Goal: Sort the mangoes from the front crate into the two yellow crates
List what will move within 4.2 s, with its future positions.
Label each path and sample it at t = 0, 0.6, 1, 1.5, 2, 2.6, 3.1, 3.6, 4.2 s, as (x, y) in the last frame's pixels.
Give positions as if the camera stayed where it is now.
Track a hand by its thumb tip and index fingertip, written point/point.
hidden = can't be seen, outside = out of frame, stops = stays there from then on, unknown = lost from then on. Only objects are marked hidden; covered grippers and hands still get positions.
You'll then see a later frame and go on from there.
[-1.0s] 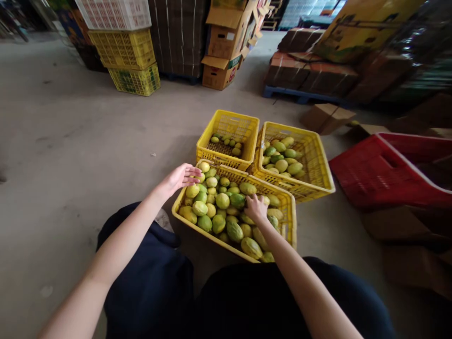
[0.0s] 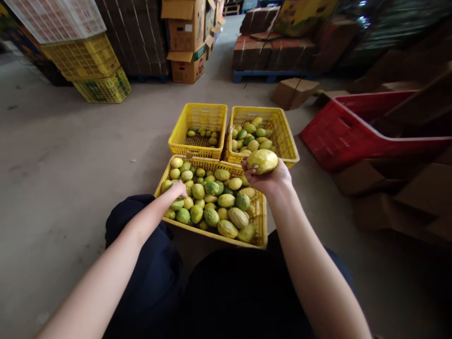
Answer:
large yellow mango: (262, 161) (274, 165) (274, 167) (262, 166) (268, 160) (249, 161) (226, 160) stops
round ridged green mango: (212, 188) (212, 188) (212, 188) (212, 188) (210, 177) (206, 157) (194, 165) (196, 164) (199, 160)
left hand: (194, 176)/(194, 176) (199, 185)/(192, 183) (193, 190)/(185, 184) (202, 192)/(205, 186) (229, 201)/(228, 195) (205, 143)/(215, 155) (189, 153)/(197, 148) (189, 151)/(202, 145) (189, 144)/(203, 137)
right hand: (269, 156)/(254, 151) (281, 160)/(267, 153) (282, 162)/(267, 155) (270, 161)/(258, 155) (278, 155)/(264, 147) (255, 145)/(248, 150) (228, 154)/(223, 153) unknown

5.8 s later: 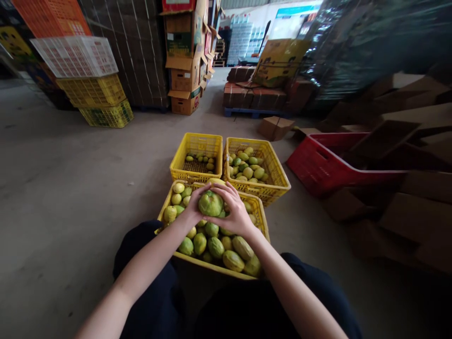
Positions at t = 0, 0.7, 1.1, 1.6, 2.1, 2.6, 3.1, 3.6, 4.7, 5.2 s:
large yellow mango: (215, 184) (203, 183) (206, 187) (207, 187) (207, 187) (208, 190) (213, 192) (211, 185) (208, 180) (203, 186)
round ridged green mango: (210, 203) (231, 187) (232, 190) (233, 190) (233, 191) (230, 191) (234, 192) (233, 188) (233, 182) (239, 192)
left hand: (210, 176)/(212, 184) (214, 194)/(203, 171) (216, 199)/(206, 175) (218, 199)/(206, 175) (216, 198)/(207, 175) (203, 178)/(212, 182) (206, 182)/(220, 190) (202, 178)/(217, 183) (217, 197)/(204, 172) (196, 172)/(210, 174)
right hand: (202, 219)/(208, 189) (221, 198)/(226, 185) (218, 202)/(234, 182) (219, 202)/(234, 183) (219, 201)/(234, 183) (235, 178)/(230, 183) (238, 184)/(229, 185) (241, 182)/(226, 182) (224, 194)/(236, 178) (245, 179)/(238, 181)

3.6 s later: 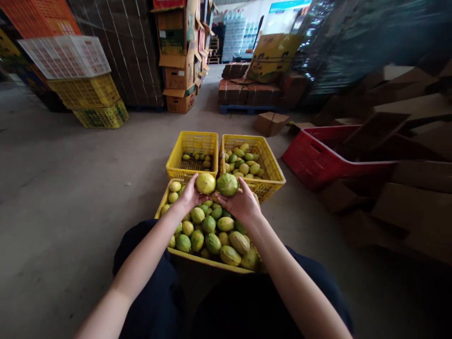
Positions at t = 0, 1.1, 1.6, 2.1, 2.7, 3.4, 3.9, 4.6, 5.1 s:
large yellow mango: (206, 183) (202, 177) (198, 183) (180, 186) (174, 186) (212, 224) (263, 145) hidden hidden
round ridged green mango: (227, 185) (226, 178) (232, 188) (204, 221) (192, 158) hidden hidden hidden hidden
left hand: (197, 175)/(212, 180) (210, 193)/(197, 169) (189, 170)/(204, 171) (174, 177)/(180, 174) (167, 177)/(172, 174) (209, 214)/(215, 215) (252, 139)/(254, 139) (185, 219)/(185, 215) (171, 219)/(171, 215)
right hand: (234, 178)/(220, 178) (218, 191)/(228, 174) (238, 175)/(231, 177) (205, 203)/(208, 206) (212, 179)/(205, 177) (230, 232)/(228, 220) (234, 220)/(232, 209) (219, 225)/(217, 219) (206, 232)/(205, 219)

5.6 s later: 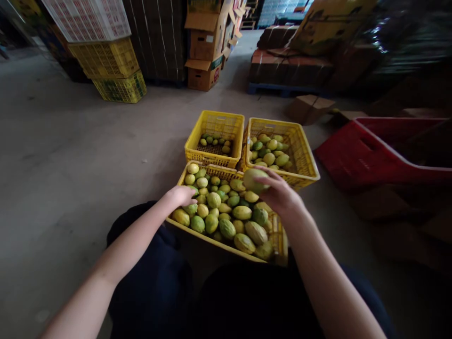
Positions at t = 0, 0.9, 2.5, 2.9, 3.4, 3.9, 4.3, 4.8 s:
large smooth pale green mango: (256, 180) (312, 215) (301, 204) (276, 196) (263, 198) (256, 189) (253, 188) (253, 184)
small pale green mango: hidden hidden hidden (232, 172) (220, 179) (232, 179) (235, 182) (231, 180)
left hand: (197, 203)/(197, 199) (223, 207)/(220, 204) (240, 199)/(237, 194) (230, 163)/(244, 169) (215, 170)/(230, 178) (231, 176)/(231, 177) (231, 181)/(234, 173) (231, 182)/(229, 175)
right hand: (252, 178)/(253, 169) (318, 203)/(318, 202) (309, 191)/(312, 193) (286, 186)/(281, 185) (268, 185)/(248, 179) (265, 186)/(260, 179) (265, 186)/(261, 173) (260, 185)/(258, 176)

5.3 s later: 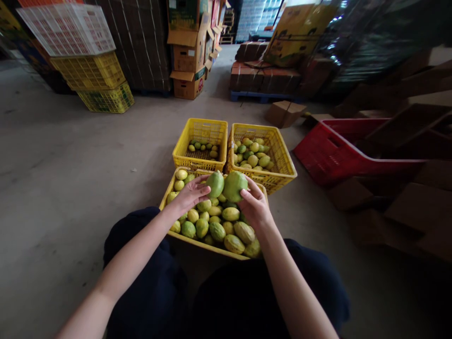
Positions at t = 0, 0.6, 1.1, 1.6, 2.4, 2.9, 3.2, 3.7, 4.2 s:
large smooth pale green mango: (235, 186) (236, 187) (227, 199) (235, 185) (232, 194) (232, 194) (229, 196) stops
small pale green mango: (215, 184) (214, 183) (210, 193) (211, 184) (212, 188) (213, 188) (211, 192) stops
left hand: (212, 188)/(211, 177) (214, 185)/(210, 178) (209, 181)/(216, 196) (219, 195)/(214, 178) (210, 179)/(211, 187) (209, 184)/(217, 184) (217, 191)/(215, 192) (212, 182)/(212, 191) (213, 182)/(213, 186)
right hand: (241, 189)/(241, 176) (241, 190)/(240, 177) (225, 184)/(220, 194) (225, 193)/(237, 175) (237, 179)/(229, 187) (231, 185)/(230, 185) (228, 184)/(227, 192) (236, 179)/(227, 187) (228, 186)/(227, 190)

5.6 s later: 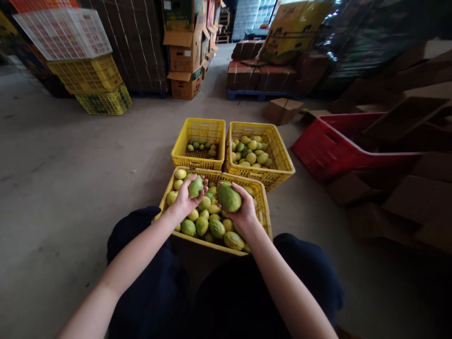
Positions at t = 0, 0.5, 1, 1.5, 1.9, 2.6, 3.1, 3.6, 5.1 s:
large smooth pale green mango: (229, 197) (230, 196) (234, 194) (226, 199) (225, 204) (221, 194) (238, 190) (249, 188) hidden
small pale green mango: (196, 186) (196, 188) (199, 189) (202, 193) (205, 196) (201, 185) (207, 190) (207, 143) hidden
left hand: (198, 177)/(201, 177) (196, 176)/(201, 174) (198, 175)/(206, 180) (201, 176)/(201, 181) (204, 177)/(207, 186) (201, 175)/(205, 176) (208, 181)/(216, 185) (201, 145)/(202, 146) (177, 200)/(178, 194)
right hand: (230, 184)/(224, 182) (232, 184)/(227, 182) (238, 184)/(232, 183) (230, 185)/(227, 186) (226, 187)/(224, 187) (223, 185)/(223, 183) (243, 181)/(236, 178) (254, 179)/(248, 175) (251, 176)/(247, 172)

